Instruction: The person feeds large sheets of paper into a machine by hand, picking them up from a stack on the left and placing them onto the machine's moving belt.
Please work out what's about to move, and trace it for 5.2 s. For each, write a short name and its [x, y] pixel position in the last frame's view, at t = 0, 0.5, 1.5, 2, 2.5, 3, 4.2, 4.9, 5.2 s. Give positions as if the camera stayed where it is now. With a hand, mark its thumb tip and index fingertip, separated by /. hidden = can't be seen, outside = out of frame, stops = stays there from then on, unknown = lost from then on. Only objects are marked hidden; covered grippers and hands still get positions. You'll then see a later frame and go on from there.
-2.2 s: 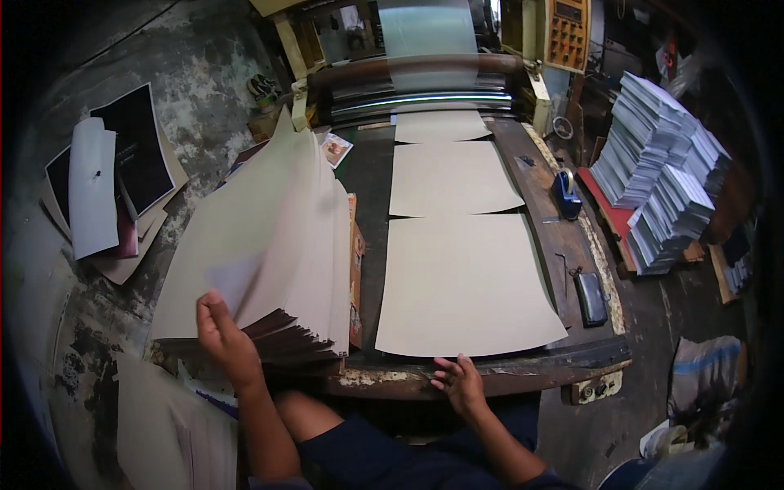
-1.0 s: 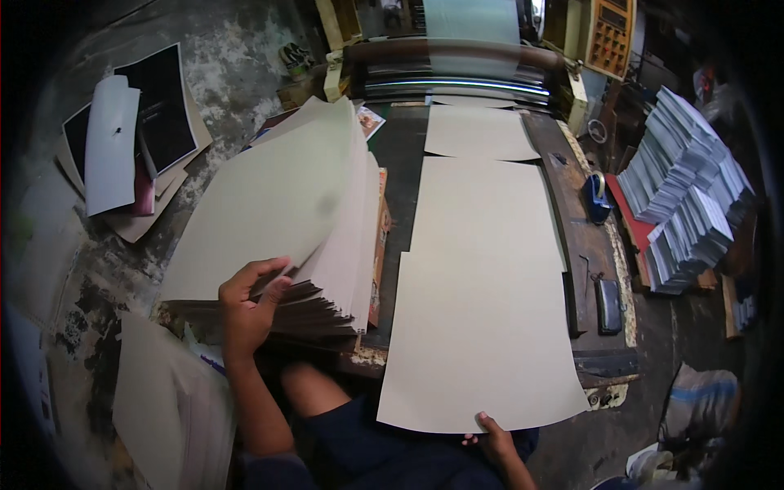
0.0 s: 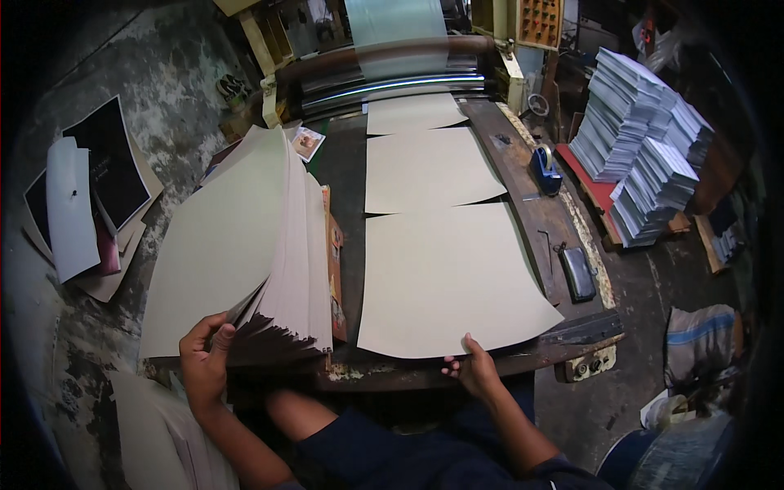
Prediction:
large cream paper sheet: [447, 279] [407, 118] stops
large cream paper sheet: [220, 245] [266, 236] [451, 340] [441, 304] [436, 250] [410, 189] stops
large cream paper sheet: hidden hidden [459, 340] [458, 340] [457, 341] [458, 329] [440, 326] [447, 277] [444, 260]
left hand: [226, 322]/[230, 321] [231, 370]/[245, 362] [365, 396]/[383, 398] [366, 401]/[383, 410] [363, 390]/[381, 398] [371, 357]/[384, 356] [592, 406]/[602, 365] [493, 481]/[519, 405] [264, 294]/[253, 249]
right hand: [469, 334]/[452, 343] [473, 322]/[452, 322] [481, 429]/[468, 419] [455, 407]/[448, 404] [457, 380]/[449, 378] [467, 385]/[455, 389] [462, 399]/[451, 405] [464, 347]/[458, 343] [460, 333]/[460, 323]

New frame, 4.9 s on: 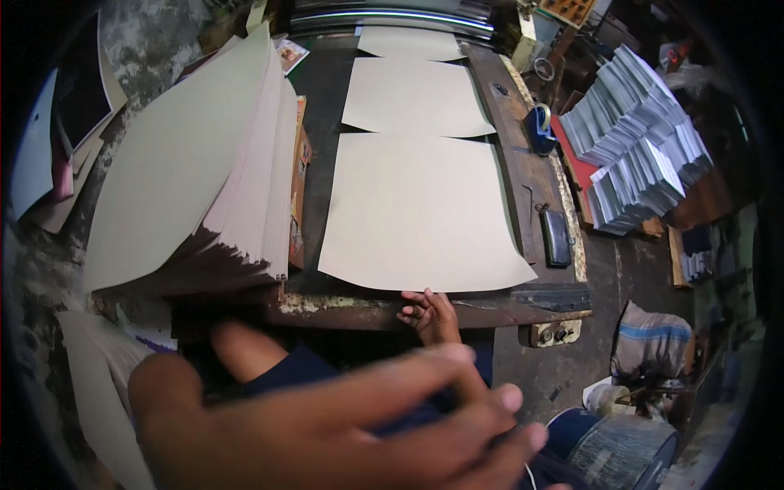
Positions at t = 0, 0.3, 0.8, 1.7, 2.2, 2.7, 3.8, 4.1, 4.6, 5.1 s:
large cream paper sheet: [423, 211] [422, 192] [423, 163] [439, 107] outside stops
large cream paper sheet: [178, 171] [178, 171] [165, 140] [294, 111] [432, 243] [417, 191] [496, 56] stops
large cream paper sheet: hidden hidden hidden [82, 195] [158, 138] [157, 148] [371, 164] [420, 242] [429, 230] [409, 82]
large cream paper sheet: hidden hidden hidden hidden hidden hidden [130, 160] [173, 127] [245, 108] [338, 146]
left hand: [505, 473]/[556, 383] [211, 202]/[208, 148] [178, 235]/[204, 192] [262, 368]/[278, 320] [211, 237]/[206, 207] [176, 214]/[191, 242] [307, 335]/[277, 271] [165, 245]/[144, 212] [174, 297]/[130, 289] [287, 385]/[224, 376]
right hand: [431, 290]/[424, 284] [428, 274]/[429, 263] [364, 200]/[373, 172] [459, 223]/[396, 199] [412, 319]/[402, 323] [397, 256]/[387, 264] [440, 242]/[416, 243] [423, 310]/[409, 317] [413, 297]/[400, 306] [462, 271]/[416, 268]

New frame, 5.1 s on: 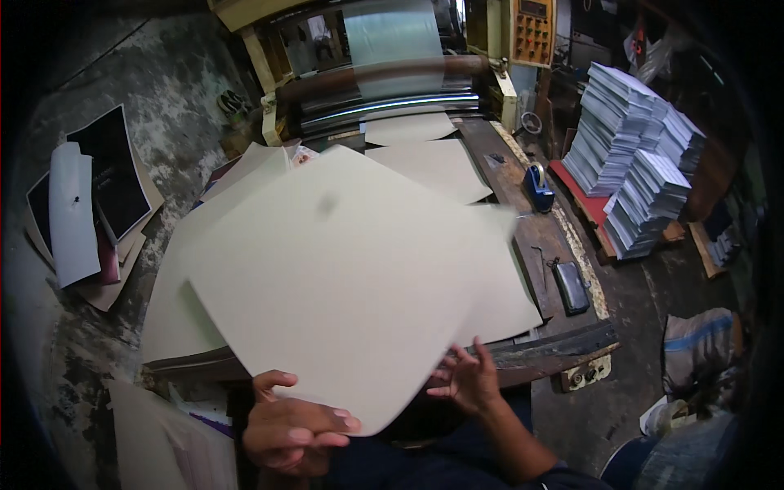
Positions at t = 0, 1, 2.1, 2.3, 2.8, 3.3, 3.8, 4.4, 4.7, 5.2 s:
large cream paper sheet: [349, 288] [462, 402] [435, 258] [420, 247] [416, 226] stops
large cream paper sheet: hidden [463, 332] [452, 340] [443, 334] [423, 326] [445, 351] [447, 345] [440, 304] [436, 282] [425, 262]
large cream paper sheet: hidden [222, 265] [222, 265] [222, 265] [222, 265] [222, 265] [222, 265] [217, 259] [216, 253] [412, 297]
left hand: [335, 429]/[292, 420] [352, 382]/[350, 363] [365, 391]/[365, 372] [350, 400]/[370, 363] [252, 480]/outside [325, 400]/[329, 378] [254, 305]/[250, 276] [221, 300]/[235, 305] [204, 309]/[227, 311] [328, 397]/[313, 357]
right hand: [480, 339]/[441, 344] [458, 415]/[453, 412] [447, 394]/[444, 384] [455, 409]/[451, 395] [464, 382]/[457, 397] [467, 420]/[453, 431] [462, 413]/[449, 420] [463, 360]/[445, 369] [461, 343]/[445, 347] [468, 367]/[460, 365]

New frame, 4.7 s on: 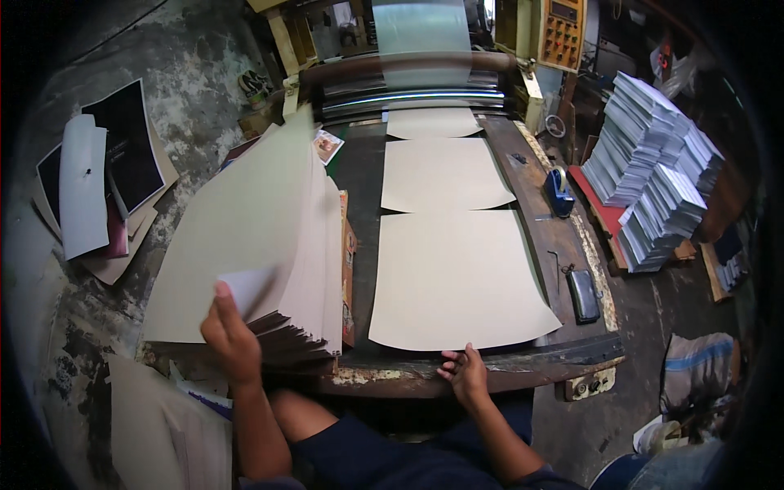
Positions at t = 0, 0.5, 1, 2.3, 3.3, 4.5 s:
large cream paper sheet: [453, 279] [446, 258] [434, 228] stops
large cream paper sheet: [233, 233] [428, 293] [454, 349] [449, 132] stops
large cream paper sheet: hidden [226, 250] [231, 249] [318, 242] [450, 332] [457, 303]
left hand: [216, 290]/[240, 294] [340, 390]/[327, 348] [271, 317]/[258, 290] [300, 367]/[303, 368] [238, 282]/[236, 285] [244, 323]/[239, 322]
right hand: [471, 343]/[455, 346] [479, 368]/[469, 365] [463, 418]/[451, 423] [491, 361]/[461, 360] [475, 393]/[466, 401] [476, 359]/[454, 368]

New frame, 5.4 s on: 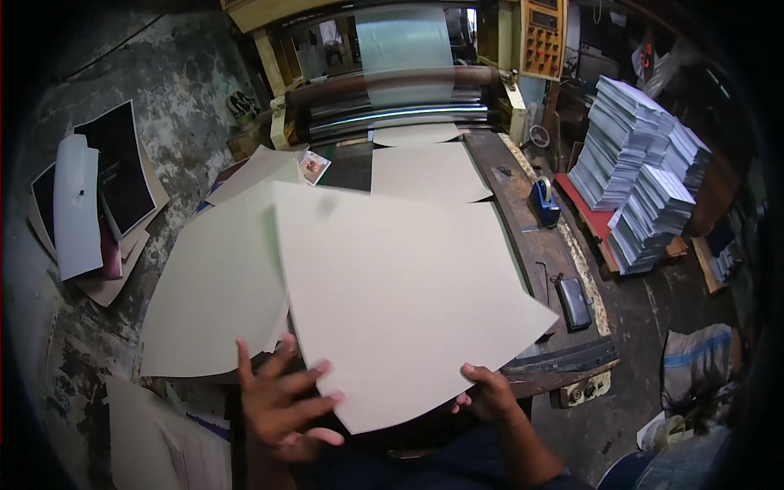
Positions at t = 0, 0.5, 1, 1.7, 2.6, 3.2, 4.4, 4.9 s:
large cream paper sheet: [404, 300] [451, 370] [453, 359] [449, 302] [443, 147] stops
large cream paper sheet: [214, 282] [235, 280] [239, 269] [249, 247] [432, 307] [467, 358] [454, 221] [454, 221]
large cream paper sheet: hidden hidden hidden hidden hidden [246, 263] [243, 254] [435, 289]
left hand: [345, 437]/[327, 394] [260, 357]/[251, 336] [232, 344]/[241, 342] [217, 328]/[192, 303] [341, 457]/[350, 438] [261, 357]/[252, 337] [178, 333]/[180, 322] [323, 420]/[330, 414]
right hand: [472, 367]/[454, 368] [458, 431]/[445, 437] [456, 430]/[439, 436] [445, 363]/[428, 366] [461, 374]/[434, 368] [451, 432]/[440, 434] [455, 370]/[453, 362] [480, 372]/[449, 367]

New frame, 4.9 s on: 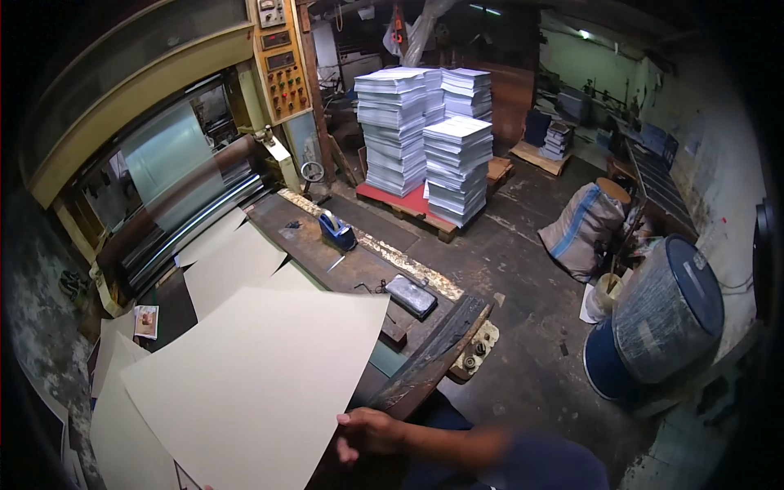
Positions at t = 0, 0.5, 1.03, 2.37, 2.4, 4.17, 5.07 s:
large cream paper sheet: [251, 386] [284, 415] [337, 406] [304, 293] stops
large cream paper sheet: hidden [122, 442] [125, 447] [285, 391] [291, 394] [311, 368] [241, 350]
large cream paper sheet: hidden hidden hidden [139, 421] [139, 421] hidden [350, 434]
right hand: [342, 421]/[320, 432] [357, 460]/[356, 470] [387, 468]/[386, 480] [335, 431]/[325, 429] [339, 436]/[332, 436] [342, 423]/[334, 413] [404, 471]/[402, 480]

